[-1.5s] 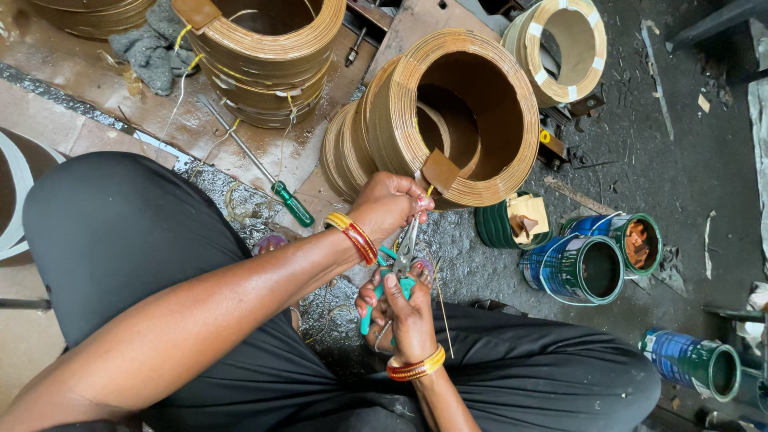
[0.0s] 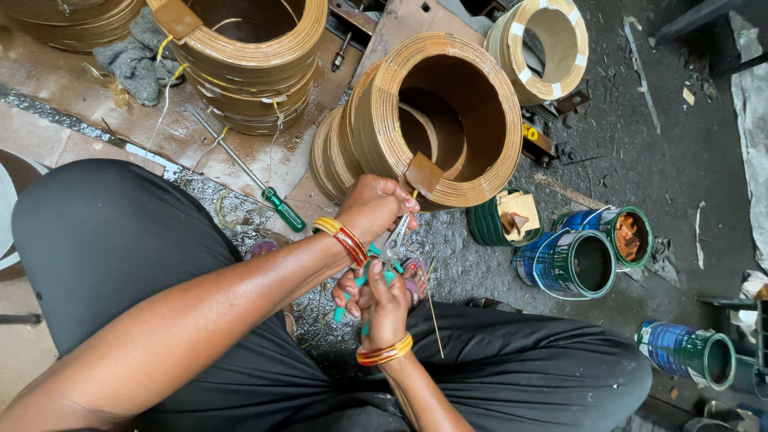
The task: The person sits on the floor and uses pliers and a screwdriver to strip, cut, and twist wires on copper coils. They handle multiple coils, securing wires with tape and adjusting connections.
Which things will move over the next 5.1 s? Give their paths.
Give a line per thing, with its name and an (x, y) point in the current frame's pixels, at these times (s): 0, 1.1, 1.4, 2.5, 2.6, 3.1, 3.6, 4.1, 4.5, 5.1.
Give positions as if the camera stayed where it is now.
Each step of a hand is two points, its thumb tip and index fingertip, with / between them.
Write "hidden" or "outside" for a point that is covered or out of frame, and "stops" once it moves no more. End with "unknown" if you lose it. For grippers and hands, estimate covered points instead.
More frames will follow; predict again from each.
teal-handled pliers: (376, 266) (511, 289) (430, 274) (399, 232) (398, 229) stops
flat metal scraping blade: hidden (333, 253) (333, 253) (333, 253) (333, 253) (317, 261) (395, 262) (359, 246) (374, 258) (376, 257)
long thin coil lead wire: (432, 312) (432, 312) (432, 312) (403, 238) (394, 228) (370, 216) (364, 229) (371, 231) (390, 233) (380, 268)
short yellow-sleeved lead wire: (414, 197) (385, 186) stops
left hand: (411, 201)/(414, 205) (372, 194)/(376, 200) (366, 198)/(368, 216) (344, 240)/(357, 226) (339, 239)/(353, 223) (335, 238)/(351, 220) (338, 236)/(354, 222) (330, 242)/(347, 224) (325, 250)/(343, 232) (324, 273)/(331, 280)
right hand: (380, 258)/(357, 272) (512, 285)/(492, 280) (427, 273)/(418, 276) (400, 244)/(406, 246) (397, 240)/(404, 235) (329, 265)/(329, 257) (395, 297)/(388, 287) (370, 259)/(371, 254) (367, 264)/(367, 258) (379, 270)/(378, 261)

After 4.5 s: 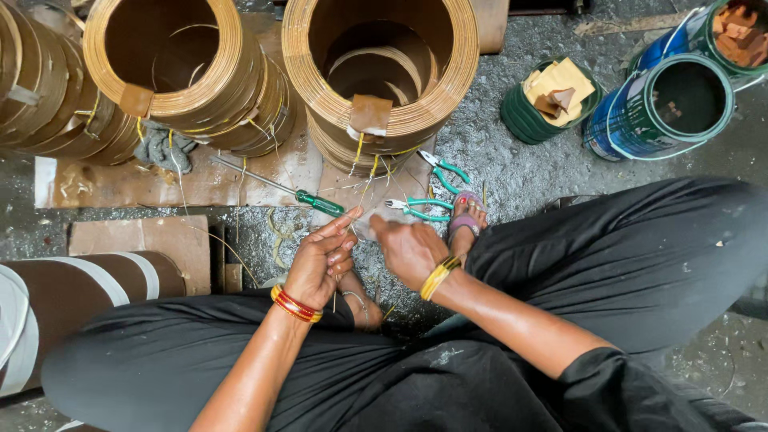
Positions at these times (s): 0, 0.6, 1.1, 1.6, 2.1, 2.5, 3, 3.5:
flat metal scraping blade: (366, 228) (375, 224) (349, 280) (364, 282) (402, 213) (455, 156) (376, 229) (353, 288)
long thin coil lead wire: (362, 199) (361, 238) (362, 241) (364, 240) (360, 250) (353, 250) (343, 268) (339, 283)
left hand: (343, 235)/(356, 211) (352, 255)/(363, 259) (349, 288)/(360, 291) (346, 297)/(357, 302) (345, 309)/(347, 306) (357, 216)/(362, 231) (333, 303)/(347, 314) (320, 334)/(333, 346)
right hand: (385, 231)/(383, 225) (405, 230)/(400, 221) (389, 267)/(377, 242) (382, 276)/(380, 258) (408, 240)/(409, 234) (452, 176)/(450, 189) (392, 243)/(391, 236) (383, 297)/(380, 289)

